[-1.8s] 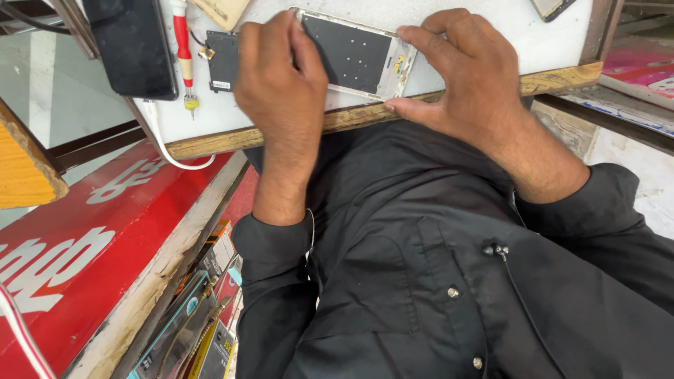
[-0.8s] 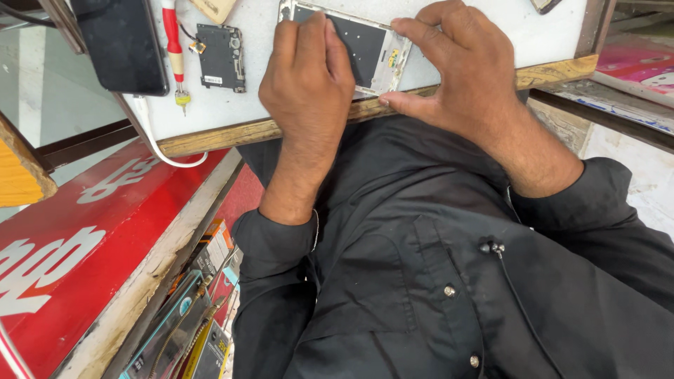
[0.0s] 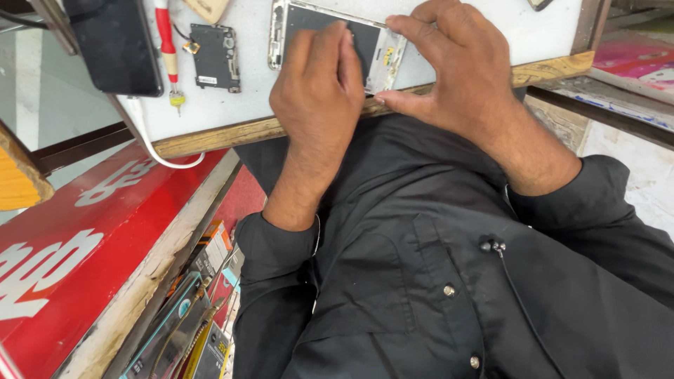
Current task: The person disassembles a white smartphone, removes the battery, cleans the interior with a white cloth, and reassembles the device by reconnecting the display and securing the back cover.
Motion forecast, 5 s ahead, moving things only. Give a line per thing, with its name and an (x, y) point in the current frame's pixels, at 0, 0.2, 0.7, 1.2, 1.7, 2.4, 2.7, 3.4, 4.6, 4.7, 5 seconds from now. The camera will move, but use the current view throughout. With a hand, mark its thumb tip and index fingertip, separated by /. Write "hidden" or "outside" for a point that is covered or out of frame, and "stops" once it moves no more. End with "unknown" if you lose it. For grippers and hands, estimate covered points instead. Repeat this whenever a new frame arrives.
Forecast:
left hand: (349, 38)/(341, 28) (371, 44)/(364, 39) (398, 40)/(387, 40) (402, 40)/(388, 45) (391, 38)/(378, 43) (396, 41)/(382, 43) (396, 42)/(383, 47) (401, 35)/(386, 37) (387, 31)/(375, 36) (395, 36)/(384, 43) (389, 34)/(377, 38)
right hand: (386, 98)/(395, 23) (386, 102)/(406, 5) (391, 78)/(409, 13) (392, 80)/(419, 14) (386, 81)/(414, 24) (391, 80)/(413, 24) (391, 78)/(413, 29) (393, 76)/(424, 42) (388, 84)/(416, 31) stops

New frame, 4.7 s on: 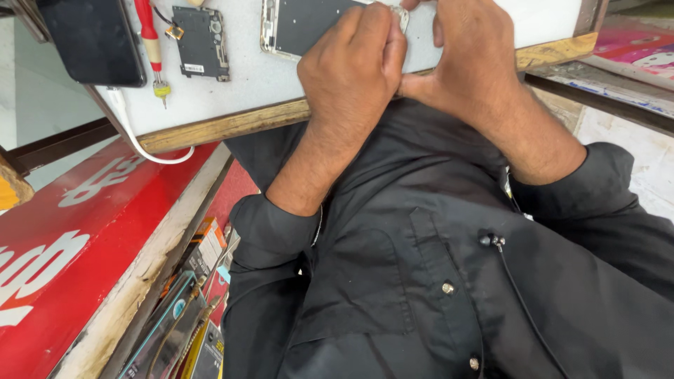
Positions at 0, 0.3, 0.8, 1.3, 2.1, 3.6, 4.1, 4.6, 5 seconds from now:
white smartphone chassis with black inner plate: (332, 23) (331, 23) (331, 22) (324, 25) (304, 32) (303, 25) (307, 27) (306, 28) (310, 24)
left hand: (395, 19)/(383, 27) (388, 18)/(376, 22) (391, 17)/(377, 27) (313, 2)/(301, 2) (320, 7)/(313, 17) (335, 26)/(329, 28) (352, 40)/(346, 45) (351, 32)/(344, 37) (361, 38)/(353, 45)
right hand: (388, 65)/(415, 12) (388, 67)/(416, 13) (382, 66)/(411, 13) (368, 83)/outside (358, 78)/outside (365, 79)/(354, 8) (368, 75)/(357, 8) (370, 77)/(355, 9) (372, 69)/(363, 7)

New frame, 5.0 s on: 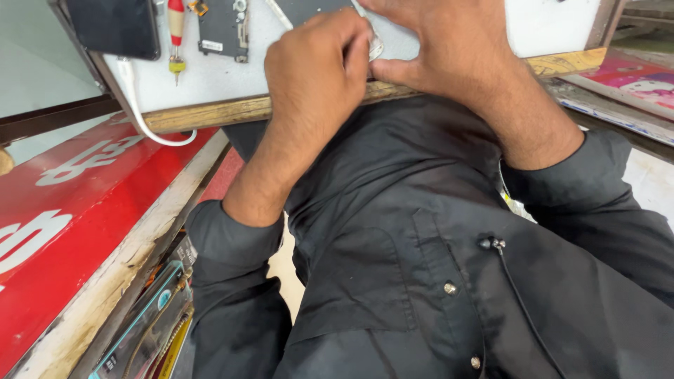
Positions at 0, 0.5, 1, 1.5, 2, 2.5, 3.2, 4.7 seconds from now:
white smartphone chassis with black inner plate: (320, 13) (322, 10) (322, 7) outside (379, 15) (374, 24) (368, 24) (366, 23)
small metal scraper blade: hidden hidden (290, 31) (306, 26) (345, 27) outside outside hidden
left hand: (370, 31)/(363, 37) (380, 47)/(371, 52) (286, 31)/(284, 18) (293, 36)/(294, 20) (332, 37)/(333, 17) (394, 8)/outside outside outside
right hand: (375, 64)/(374, 1) (382, 63)/outside (388, 61)/outside (376, 76)/outside (412, 74)/outside (401, 81)/outside (403, 79)/(438, 34) (400, 76)/(433, 41)

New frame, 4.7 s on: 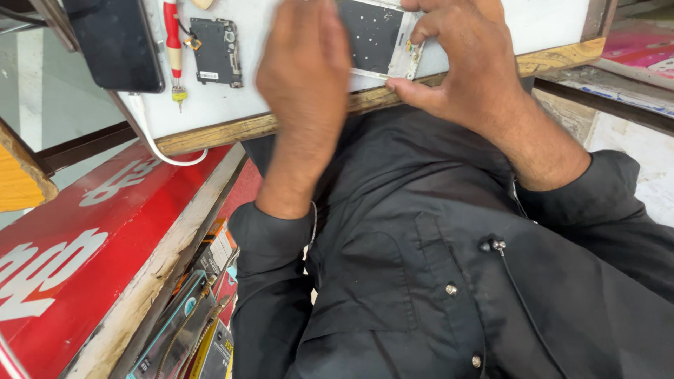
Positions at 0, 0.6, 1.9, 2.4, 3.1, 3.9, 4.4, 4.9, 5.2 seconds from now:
white smartphone chassis with black inner plate: (358, 35) (367, 24) (370, 21) (424, 244) (251, 49) (368, 26) (401, 75) (424, 140) (398, 52)
left hand: (331, 10)/(323, 4) (272, 43)/(261, 23) (298, 74)/(296, 64) (311, 293)/(300, 276) (211, 129)/(206, 117) (319, 67)/(315, 63) (314, 101)/(321, 96) (332, 159)/(337, 153) (304, 30)/(303, 16)
right hand: (399, 80)/(427, 45) (424, 54)/(434, 15) (417, 71)/outside (492, 278)/outside (415, 209)/(381, 196) (353, 42)/(344, 13) (452, 133)/(459, 117) (540, 56)/(459, 27) (425, 31)/outside

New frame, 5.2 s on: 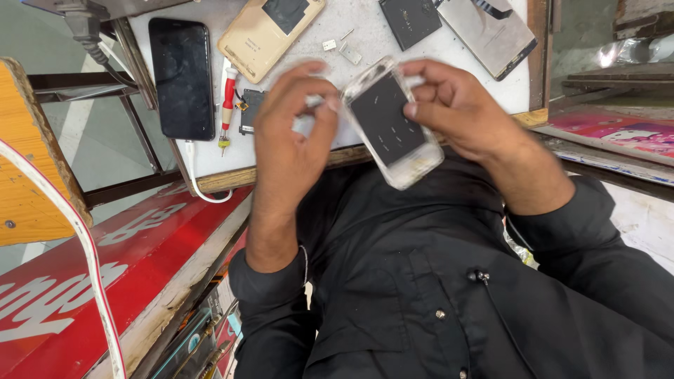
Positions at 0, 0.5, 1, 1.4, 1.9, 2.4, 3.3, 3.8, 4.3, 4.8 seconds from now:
white smartphone chassis with black inner plate: (391, 123) (352, 112) (344, 109) (344, 112) stops
left hand: (327, 106)/(328, 97) (349, 80)/(347, 73) (375, 90)/(372, 79) (381, 98)/(382, 89) (381, 109)/(384, 100) (379, 106)/(381, 96) (377, 104)/(380, 94) (382, 124)/(383, 118) (381, 119)/(383, 111) (385, 126)/(386, 119)
right hand: (409, 110)/(392, 74) (394, 126)/(404, 66) (393, 135)/(391, 55) (388, 135)/(389, 75) (390, 134)/(391, 81) (389, 131)/(392, 80) (391, 130)/(392, 80) (393, 127)/(391, 81) stops

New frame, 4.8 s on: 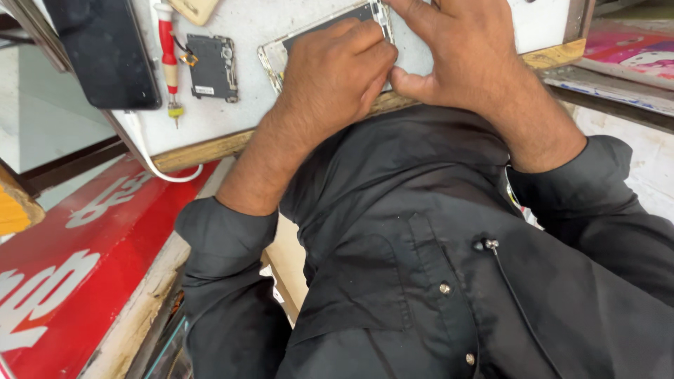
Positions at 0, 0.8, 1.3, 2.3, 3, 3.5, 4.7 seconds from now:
small metal scraper blade: hidden hidden hidden (336, 74) (340, 65) (237, 76) hidden
left hand: (386, 64)/(387, 54) (383, 59)/(383, 50) (388, 65)/(388, 57) (332, 78)/(328, 70) (333, 71)/(327, 65) (245, 87)/(242, 78) (382, 24)/(373, 24)
right hand: (400, 68)/outside (403, 67)/outside (401, 65)/outside (414, 65)/(407, 56) (455, 28)/(469, 26) (386, 69)/outside (400, 89)/(398, 63)

